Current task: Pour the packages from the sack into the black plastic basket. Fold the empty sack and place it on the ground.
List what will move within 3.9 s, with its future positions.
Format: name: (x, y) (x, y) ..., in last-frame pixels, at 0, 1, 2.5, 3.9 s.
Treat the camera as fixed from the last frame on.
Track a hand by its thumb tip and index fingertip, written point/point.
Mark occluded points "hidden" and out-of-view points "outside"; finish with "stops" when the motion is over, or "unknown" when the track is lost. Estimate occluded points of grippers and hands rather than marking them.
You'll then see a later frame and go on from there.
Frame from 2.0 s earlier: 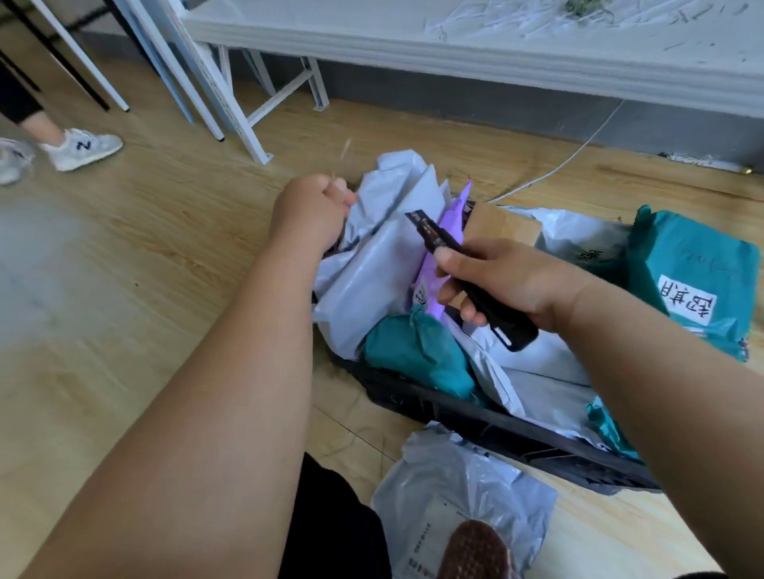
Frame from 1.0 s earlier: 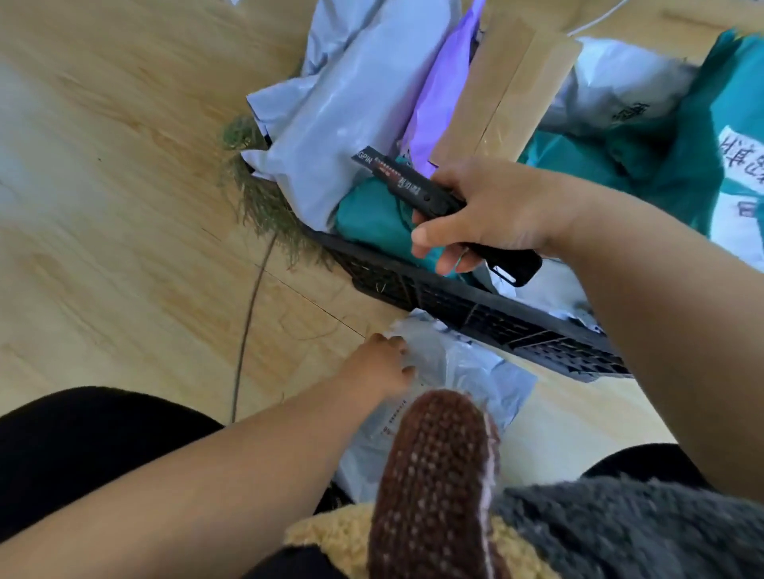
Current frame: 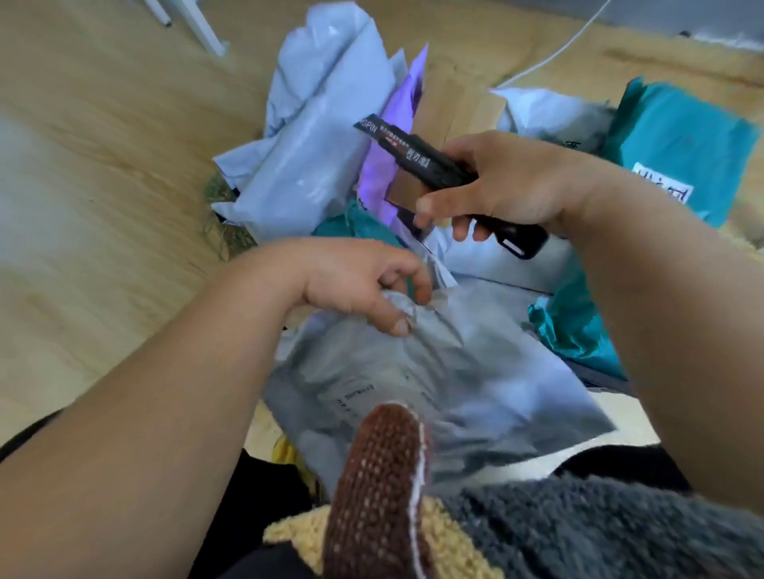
black utility knife: (454, 185) (493, 104) (265, 97) hidden
green woven sack: (227, 224) (227, 224) (207, 83) hidden
large grey mailer bag with white label: (436, 382) (466, 206) stops
left hand: (408, 339)/(426, 309) (336, 17)/outside (208, 120)/(222, 119) unknown
right hand: (419, 210)/(420, 204) (484, 127)/(485, 114) (253, 108)/(254, 102) unknown

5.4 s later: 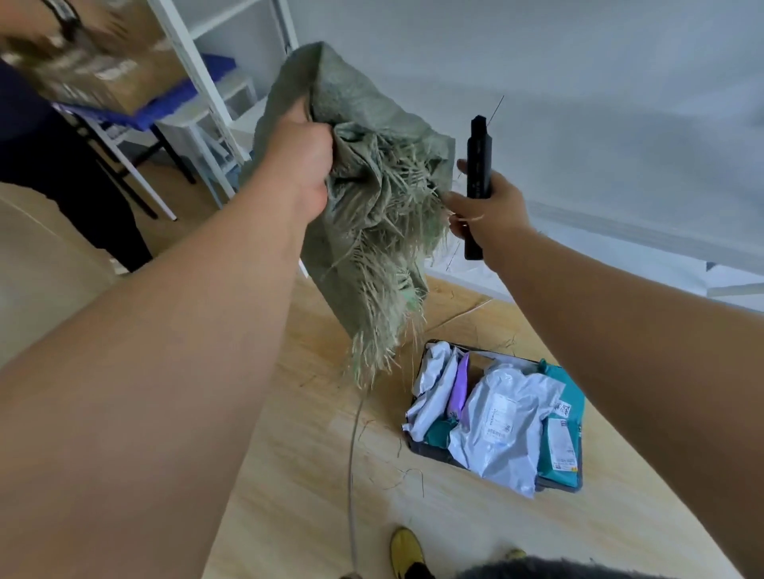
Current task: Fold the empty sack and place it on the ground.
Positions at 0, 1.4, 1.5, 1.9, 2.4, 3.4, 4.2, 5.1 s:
black utility knife: (477, 187) (572, 113) (598, 110) (617, 221) (477, 239) (248, 392) outside (244, 434)
green woven sack: (364, 197) (523, 255) (518, 267) (514, 314) (414, 343) outside outside (110, 577)
left hand: (333, 124)/(349, 89) (533, 213)/(484, 159) (482, 206)/(478, 192) (487, 233)/(498, 204) (413, 354)/(323, 326) outside unknown
right hand: (444, 198)/(456, 175) (539, 159)/(536, 134) (568, 152)/(568, 124) (571, 197)/(575, 215) (436, 258)/(447, 265) (177, 434)/(188, 389) outside (244, 473)/(217, 445)

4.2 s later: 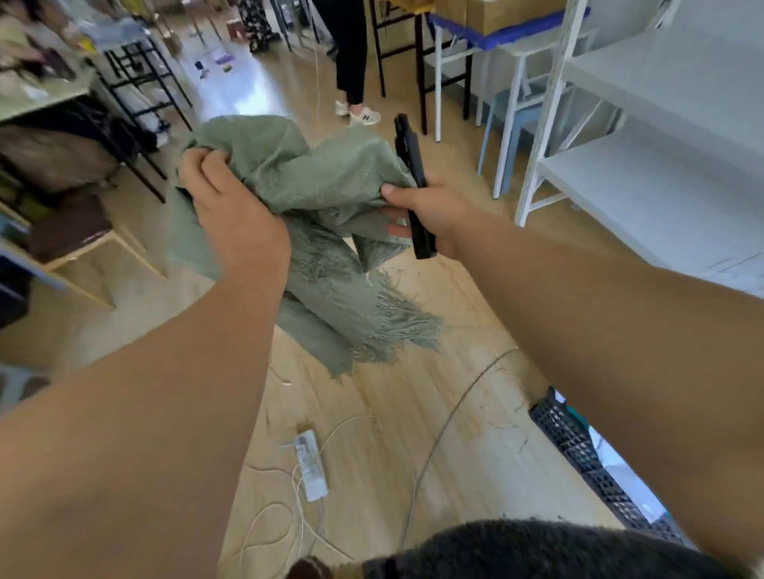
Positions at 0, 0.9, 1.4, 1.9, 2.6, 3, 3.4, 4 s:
black utility knife: (414, 187) (603, 189) outside outside outside hidden hidden hidden
green woven sack: (310, 221) (459, 238) outside outside outside outside outside outside
left hand: (253, 198)/(221, 159) (490, 299)/(471, 261) (751, 312)/outside outside outside outside outside outside
right hand: (381, 193)/(383, 181) (582, 214)/(580, 189) outside outside outside outside unknown

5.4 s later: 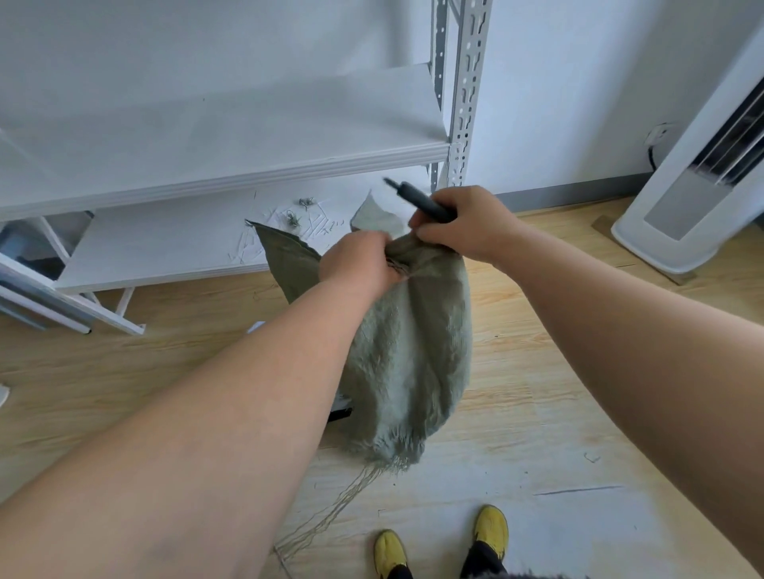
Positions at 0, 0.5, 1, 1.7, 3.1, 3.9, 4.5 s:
black utility knife: (432, 209) (528, 172) (511, 178) (565, 75) (552, 274) (631, 279) (738, 237)
green woven sack: (403, 334) (420, 294) (439, 295) (449, 238) (473, 331) (490, 329) (584, 276)
left hand: (410, 259)/(395, 256) (389, 223)/(386, 206) (414, 223)/(415, 220) (427, 277)/(355, 239) (431, 279)/(434, 276) (432, 270)/(408, 256) (509, 198)/(507, 175)
right hand: (419, 236)/(409, 224) (509, 199)/(510, 189) (476, 212)/(509, 155) (520, 117)/(529, 109) (525, 237)/(513, 259) (594, 274)/(616, 267) (692, 232)/(715, 224)

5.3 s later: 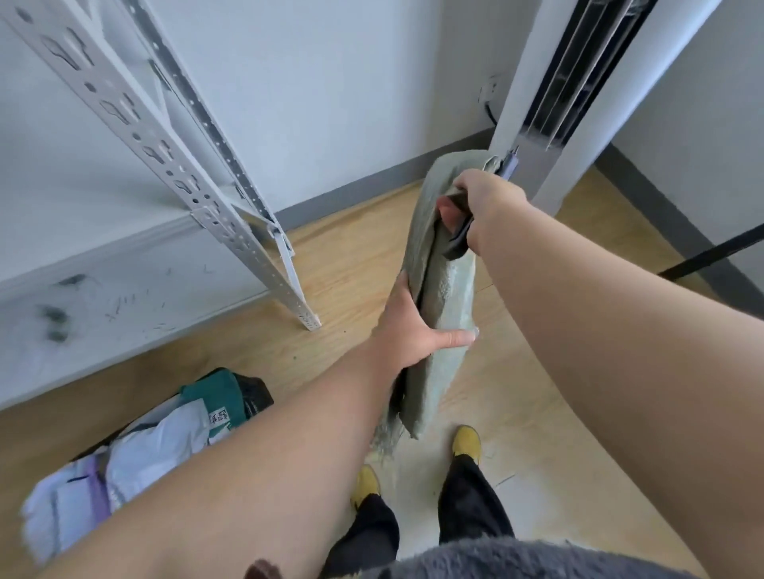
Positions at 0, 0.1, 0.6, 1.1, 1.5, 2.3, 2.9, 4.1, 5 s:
black utility knife: (469, 221) (472, 206) (492, 185) (454, 156) (421, 101) (442, 93) (434, 125) (395, 77) (358, 62)
green woven sack: (436, 293) (448, 274) (467, 251) (442, 240) (389, 149) (368, 38) (356, 65) (359, 56) (363, 105)
left hand: (479, 336)/(411, 269) (465, 307)/(390, 253) (446, 233)/(444, 224) (416, 220)/(398, 196) (357, 125)/(342, 112) (295, 53)/(306, 57) (296, 66)/(291, 65) (302, 174)/(316, 163) (348, 116)/(350, 102)
right hand: (454, 188)/(457, 191) (458, 165)/(460, 172) (459, 207)/(456, 171) (438, 188)/(439, 170) (396, 124)/(387, 102) (415, 49)/(422, 81) (412, 85)/(421, 116) (373, 88)/(381, 77) (328, 42)/(323, 48)

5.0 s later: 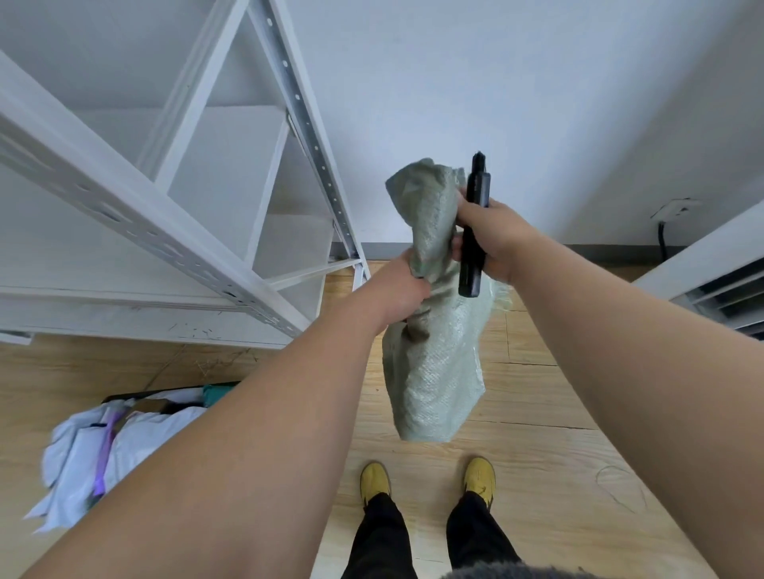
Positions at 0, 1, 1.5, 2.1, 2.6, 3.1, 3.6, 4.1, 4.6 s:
black utility knife: (474, 227) (496, 341) (494, 383) (446, 327) (427, 366) (409, 384) (411, 400) (367, 376) (254, 437)
green woven sack: (438, 316) (453, 312) (445, 336) (411, 294) (393, 333) stops
left hand: (430, 285)/(444, 264) (425, 311)/(415, 305) (426, 361)/(423, 363) (396, 308)/(378, 287) (369, 366)/(364, 342) (383, 388)/(383, 374) (387, 402)/(386, 390) (340, 354)/(342, 340) (231, 406)/(231, 385)
right hand: (446, 193)/(438, 196) (474, 294)/(481, 315) (474, 365)/(480, 372) (433, 313)/(438, 312) (421, 374)/(423, 372) (400, 384)/(402, 378) (398, 392)/(401, 394) (359, 368)/(355, 382) (233, 444)/(237, 432)

